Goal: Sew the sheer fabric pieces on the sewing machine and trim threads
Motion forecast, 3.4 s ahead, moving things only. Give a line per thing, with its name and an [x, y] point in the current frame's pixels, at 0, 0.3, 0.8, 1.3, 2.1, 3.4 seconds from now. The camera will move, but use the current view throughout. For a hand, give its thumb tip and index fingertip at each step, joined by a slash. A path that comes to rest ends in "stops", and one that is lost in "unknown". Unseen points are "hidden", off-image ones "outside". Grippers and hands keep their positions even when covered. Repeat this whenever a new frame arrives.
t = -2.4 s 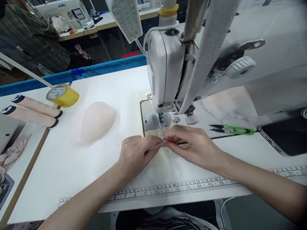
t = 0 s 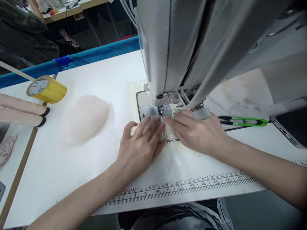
sheer fabric piece: [162, 127] [162, 125] [162, 123] [163, 123] [163, 124] [165, 133]
left hand: [162, 138]/[166, 125] [161, 134]/[165, 121] [160, 133]/[166, 120] [160, 133]/[166, 120] [165, 142]/[163, 132] [159, 135]/[157, 135]
right hand: [177, 123]/[166, 118] [178, 121]/[167, 117] [176, 123]/[169, 121] [176, 121]/[169, 119] [177, 124]/[167, 121] [175, 127]/[173, 131]

